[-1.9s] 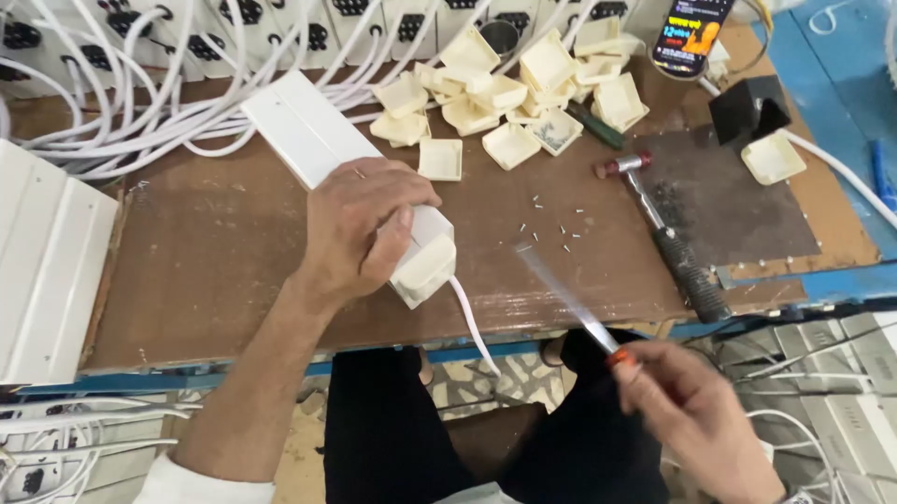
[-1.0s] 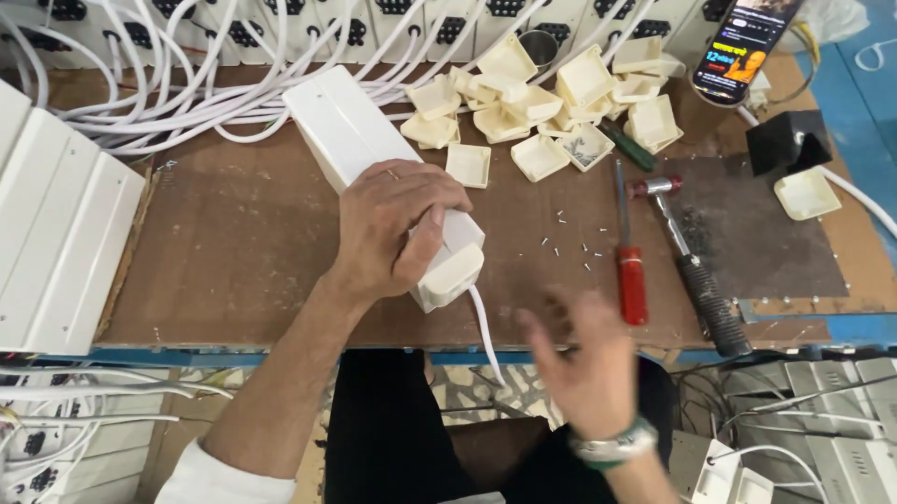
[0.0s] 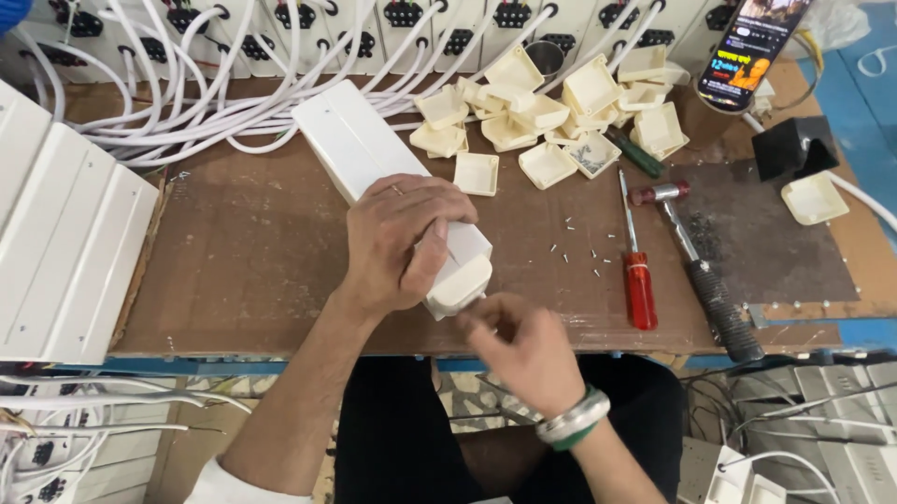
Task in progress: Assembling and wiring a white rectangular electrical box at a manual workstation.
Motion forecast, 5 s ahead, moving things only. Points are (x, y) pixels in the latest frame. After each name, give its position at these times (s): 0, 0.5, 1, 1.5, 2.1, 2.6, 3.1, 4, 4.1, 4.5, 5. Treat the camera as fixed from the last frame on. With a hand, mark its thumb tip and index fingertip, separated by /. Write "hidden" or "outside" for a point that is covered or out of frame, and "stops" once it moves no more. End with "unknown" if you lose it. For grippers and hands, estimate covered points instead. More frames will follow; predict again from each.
white electrical box with cable: (388, 192) (415, 207) (468, 305) (490, 302) outside outside outside outside outside outside outside
left hand: (440, 224)/(462, 217) (410, 268)/(389, 232) (431, 392)/(443, 371) (517, 489)/(509, 413) (530, 415)/(515, 416) outside unknown
right hand: (464, 318)/(473, 320) (442, 320)/(506, 267) (548, 404)/(556, 376) (584, 379)/(578, 365) outside outside outside outside outside outside outside

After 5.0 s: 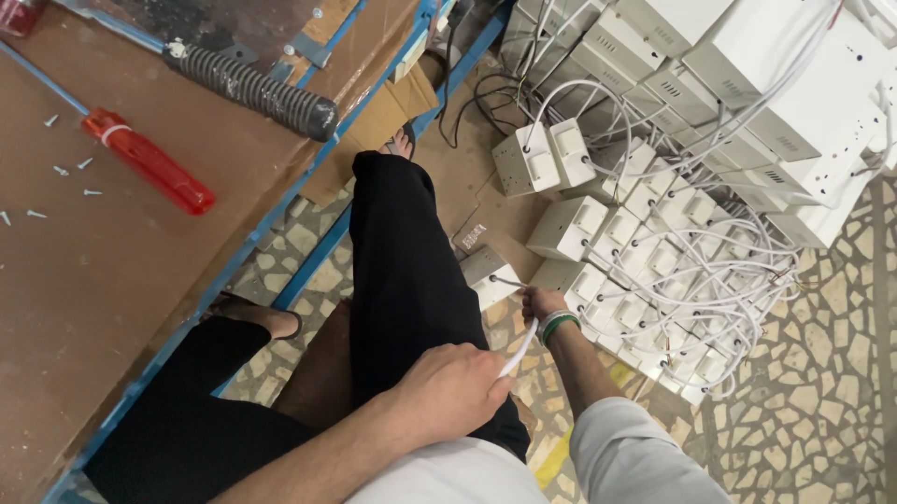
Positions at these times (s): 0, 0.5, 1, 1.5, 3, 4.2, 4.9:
white electrical box with cable: (488, 277) (495, 249) (527, 220) (516, 215) hidden hidden hidden
left hand: (509, 379)/(484, 392) (506, 376)/(494, 371) (495, 381)/(486, 363) (472, 373)/(466, 350) unknown
right hand: (529, 288)/(520, 292) (565, 254)/(561, 260) (632, 195)/(627, 202) (661, 185)/(663, 192) unknown

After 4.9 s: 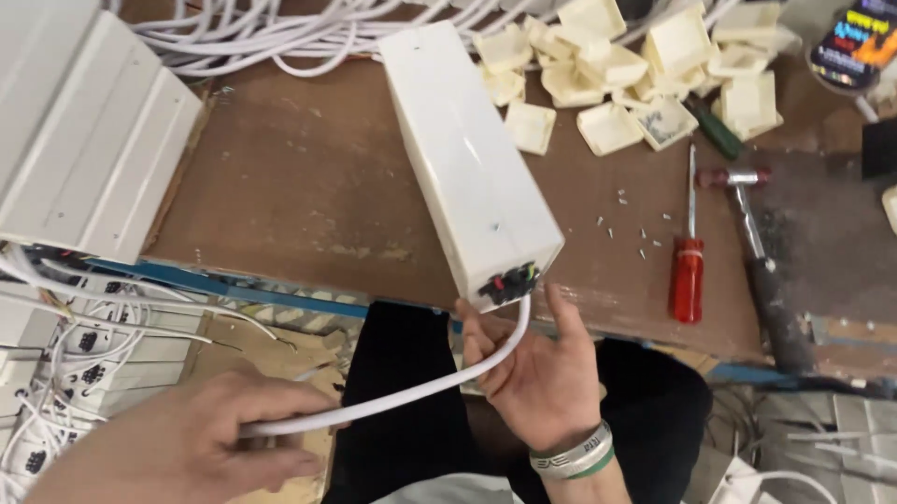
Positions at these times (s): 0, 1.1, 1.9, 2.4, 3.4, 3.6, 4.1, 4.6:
cream plastic terminal cover: (528, 127) (528, 127) (528, 127) (528, 127) (547, 401) (517, 409) (509, 401) (516, 365)
left hand: (307, 465)/(321, 427) (538, 395)/(543, 351) (506, 316)/(517, 334) (514, 317)/(520, 338) (561, 424)/(581, 395) (539, 430)/(546, 418) (534, 382)/(536, 389) (553, 371)/(551, 353)
right hand: (559, 289)/(478, 292) (605, 402)/(606, 388) (505, 300)/(595, 245) (573, 174)/(561, 140) (626, 287)/(628, 273) (609, 237)/(609, 224) (587, 284)/(592, 276) (580, 363)/(561, 349)

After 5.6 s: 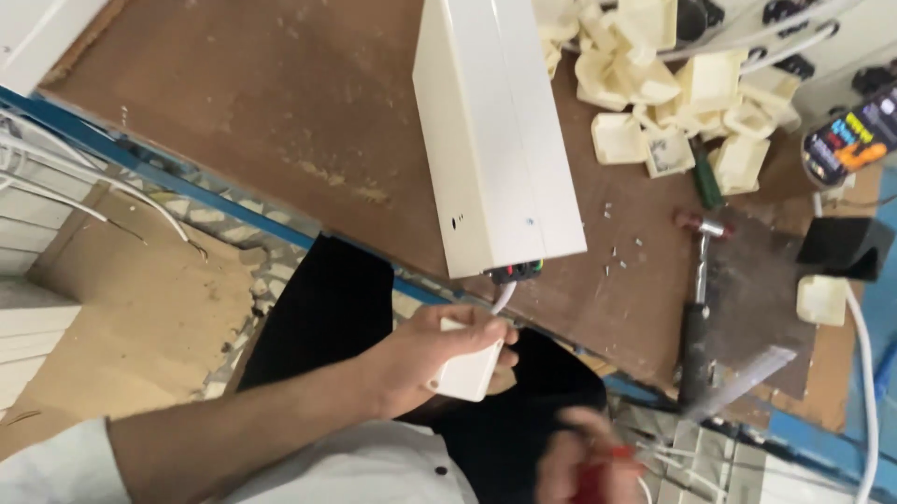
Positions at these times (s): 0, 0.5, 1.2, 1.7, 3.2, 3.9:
red-handled screwdriver: (659, 434) (525, 458) (521, 461) (518, 459) (493, 382) (537, 457)
cream plastic terminal cover: (467, 361) (446, 353) (441, 345) (437, 336) (545, 439) (536, 336)
left hand: (494, 329)/(502, 338) (472, 307)/(484, 322) (466, 302)/(476, 314) (469, 307)/(473, 315) (502, 393)/(507, 415) (516, 324)/(516, 325)
right hand: (608, 454)/(568, 421) (508, 479)/(511, 466) (502, 479)/(507, 468) (499, 478)/(509, 461) (514, 444)/(535, 416) (564, 499)/(591, 469)

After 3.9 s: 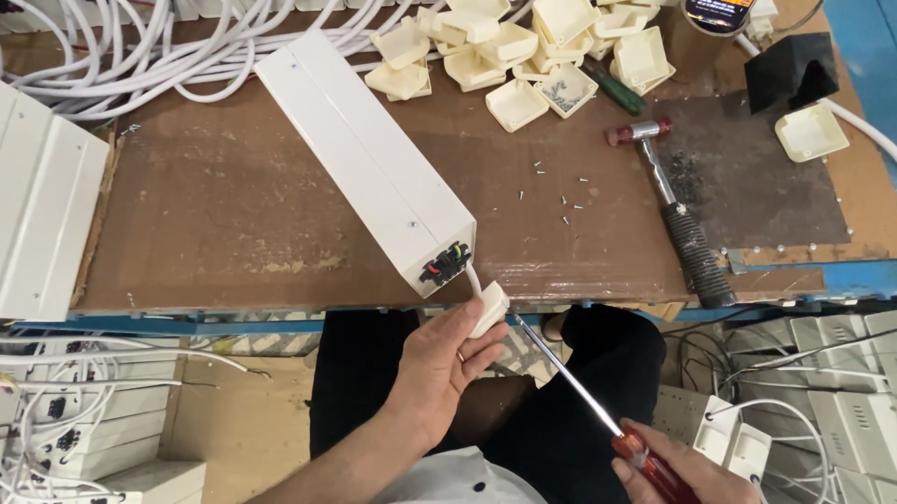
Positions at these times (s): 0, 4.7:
cream plastic terminal cover: (488, 309) (440, 275)
left hand: (471, 307)/(486, 308) (418, 291)/(449, 293)

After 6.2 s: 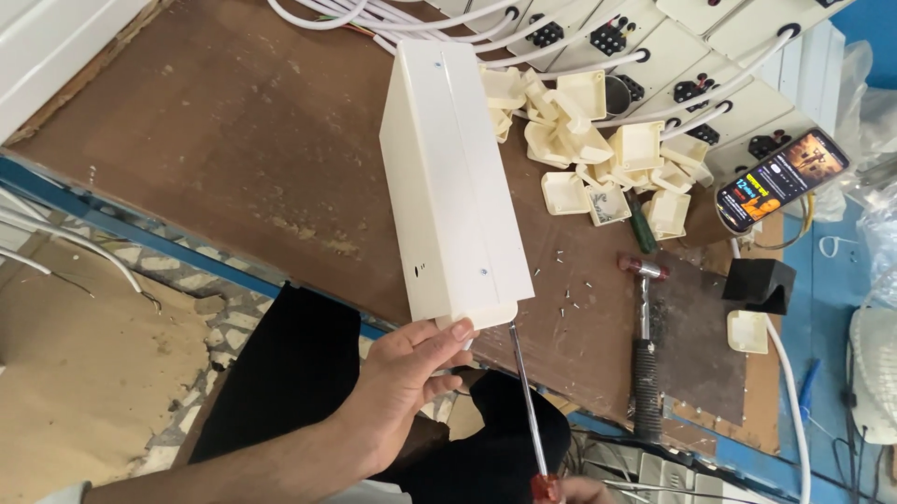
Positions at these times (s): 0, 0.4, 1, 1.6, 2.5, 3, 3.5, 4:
red-handled screwdriver: hidden hidden (542, 440) (547, 425) (540, 427) (581, 448) (571, 476) (557, 461)
white electrical box with cable: (454, 182) (454, 182) (457, 161) (451, 150) (445, 148) (433, 150) stops
cream plastic terminal cover: (481, 316) (477, 316) (482, 294) (470, 279) (457, 271) (451, 267) stops
left hand: (462, 327)/(470, 336) (461, 326)/(470, 334) (465, 303)/(472, 319) (450, 289)/(467, 312) (457, 294)/(472, 299) (522, 398)/(527, 375) (539, 278)/(553, 257) (547, 294)/(547, 271)

